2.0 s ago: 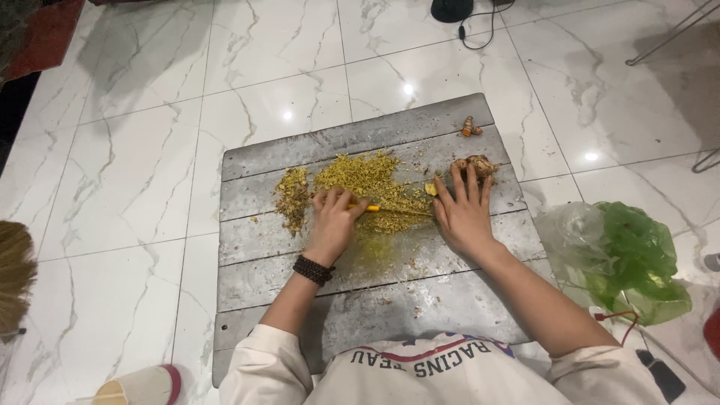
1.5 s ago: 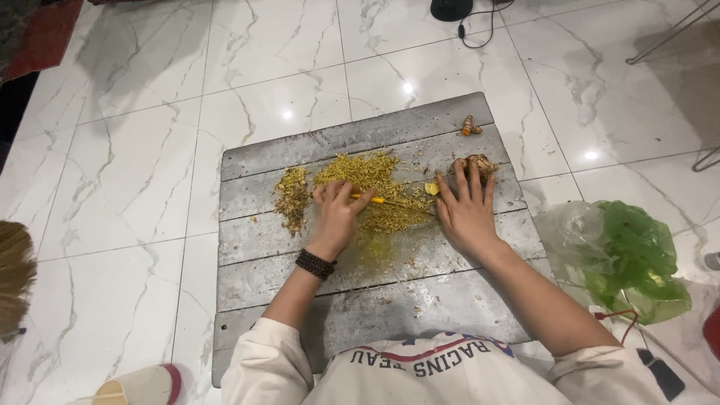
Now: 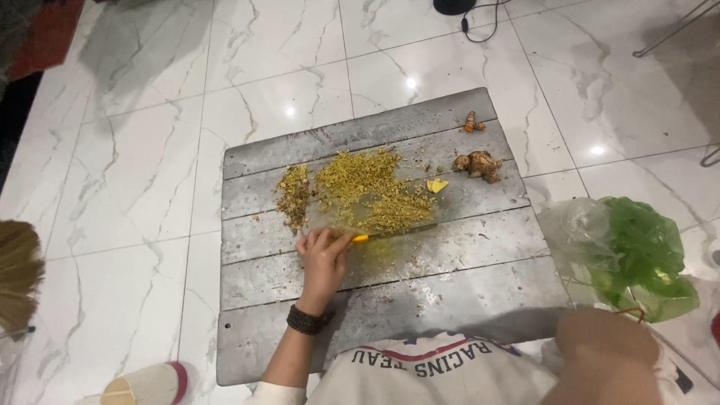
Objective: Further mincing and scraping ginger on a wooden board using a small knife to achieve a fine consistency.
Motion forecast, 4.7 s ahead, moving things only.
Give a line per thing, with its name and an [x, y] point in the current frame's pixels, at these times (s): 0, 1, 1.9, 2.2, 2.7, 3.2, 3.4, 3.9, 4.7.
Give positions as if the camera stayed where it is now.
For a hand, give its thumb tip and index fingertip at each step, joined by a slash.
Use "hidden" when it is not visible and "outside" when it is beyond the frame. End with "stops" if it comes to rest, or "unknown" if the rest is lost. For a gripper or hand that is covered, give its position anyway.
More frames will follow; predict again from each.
small yellow-handled knife: [382, 235] [385, 217] [383, 214] [384, 217] [384, 214] [384, 209] [387, 207] [391, 205] [394, 199]
left hand: [348, 242]/[356, 235] [347, 221]/[359, 214] [349, 220]/[359, 215] [350, 221]/[360, 217] [349, 219]/[361, 214] [351, 215]/[363, 209] [357, 207]/[365, 203] [358, 204]/[370, 200] [366, 191]/[376, 190]
right hand: [446, 372]/[458, 372] [427, 214]/[437, 211] [429, 207]/[432, 205] [434, 211]/[437, 210] [431, 211]/[436, 210] [432, 210]/[438, 210] [437, 212]/[443, 212] [441, 213]/[447, 214] [445, 211]/[451, 212]

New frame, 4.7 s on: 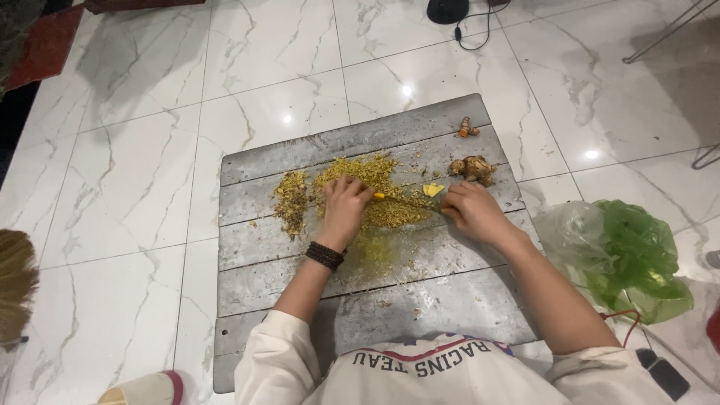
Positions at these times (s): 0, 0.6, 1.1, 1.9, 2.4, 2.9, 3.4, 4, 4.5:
small yellow-handled knife: [393, 199] [390, 203] [387, 204] [389, 208] [388, 211] stops
left hand: [365, 192]/[375, 191] [360, 199]/[367, 202] [362, 202]/[366, 202] [363, 211]/[367, 209] [362, 214]/[367, 207] [358, 212]/[369, 207] [357, 219]/[371, 210] [361, 217]/[372, 213] [357, 216]/[373, 207]

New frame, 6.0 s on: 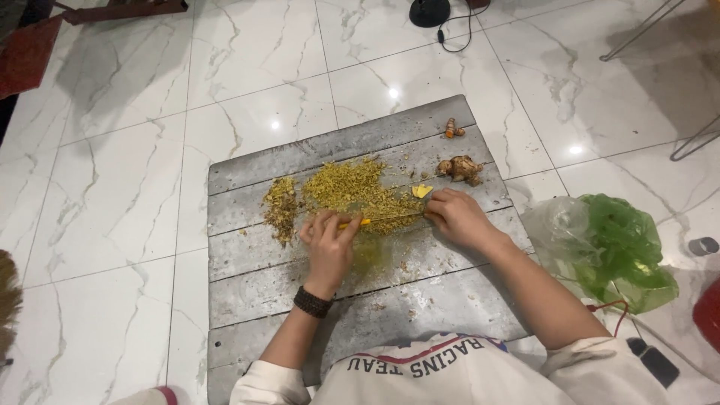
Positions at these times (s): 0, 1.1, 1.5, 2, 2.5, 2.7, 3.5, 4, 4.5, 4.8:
right hand: [426, 215]/[432, 217] [416, 214]/[422, 211] [417, 209]/[420, 208] [418, 216]/[424, 214] stops

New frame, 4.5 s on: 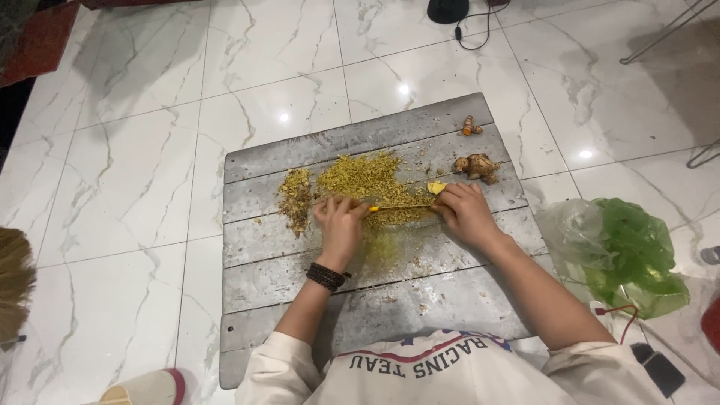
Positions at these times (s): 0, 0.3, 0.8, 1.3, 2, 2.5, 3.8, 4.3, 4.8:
small yellow-handled knife: [389, 208] [391, 213] [386, 217] [385, 221] [386, 219] [389, 223] [387, 217] stops
left hand: [364, 212]/[373, 210] [364, 217]/[371, 215] [357, 224]/[368, 218] [360, 227]/[366, 222] [358, 228]/[368, 220] [361, 233]/[371, 225] [358, 222]/[368, 217] [359, 220]/[368, 215] [349, 217]/[355, 209]

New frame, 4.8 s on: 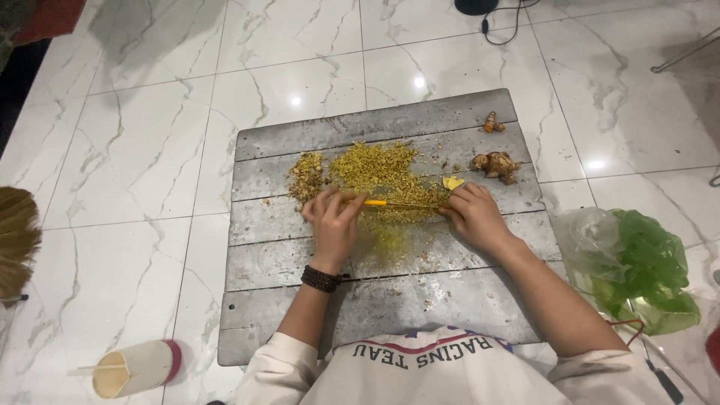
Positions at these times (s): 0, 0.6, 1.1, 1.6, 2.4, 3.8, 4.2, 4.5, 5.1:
small yellow-handled knife: [395, 205] [394, 207] [398, 197] [401, 194] [404, 193] [407, 199] stops
left hand: [359, 207]/[366, 199] [356, 211]/[372, 200] [363, 193]/[371, 191] [364, 186]/[376, 185] [369, 179]/[382, 182] [369, 204]/[382, 199] [372, 201]/[380, 200] [372, 202]/[380, 200] [371, 212]/[385, 206]
right hand: [440, 212]/[447, 213] [441, 211]/[448, 212] [442, 208]/[450, 210] [446, 211]/[451, 213] [445, 211]/[453, 214] [456, 207]/[455, 208] [452, 206]/[457, 209] stops

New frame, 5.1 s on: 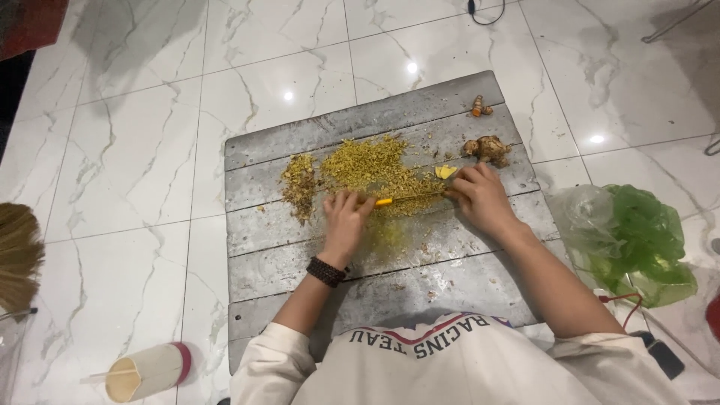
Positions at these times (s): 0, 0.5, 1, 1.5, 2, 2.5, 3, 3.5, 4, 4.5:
small yellow-handled knife: [401, 199] [398, 197] [399, 195] [398, 193] [395, 198] [393, 207] [407, 222] [392, 204] [393, 194] [396, 194]
left hand: [364, 209]/[377, 201] [362, 202]/[374, 194] [365, 191]/[374, 189] [363, 189]/[375, 186] [361, 202]/[371, 197] [357, 220]/[373, 205] [366, 238]/[380, 224] [358, 206]/[368, 201] [362, 193]/[369, 190] [361, 191]/[374, 189]

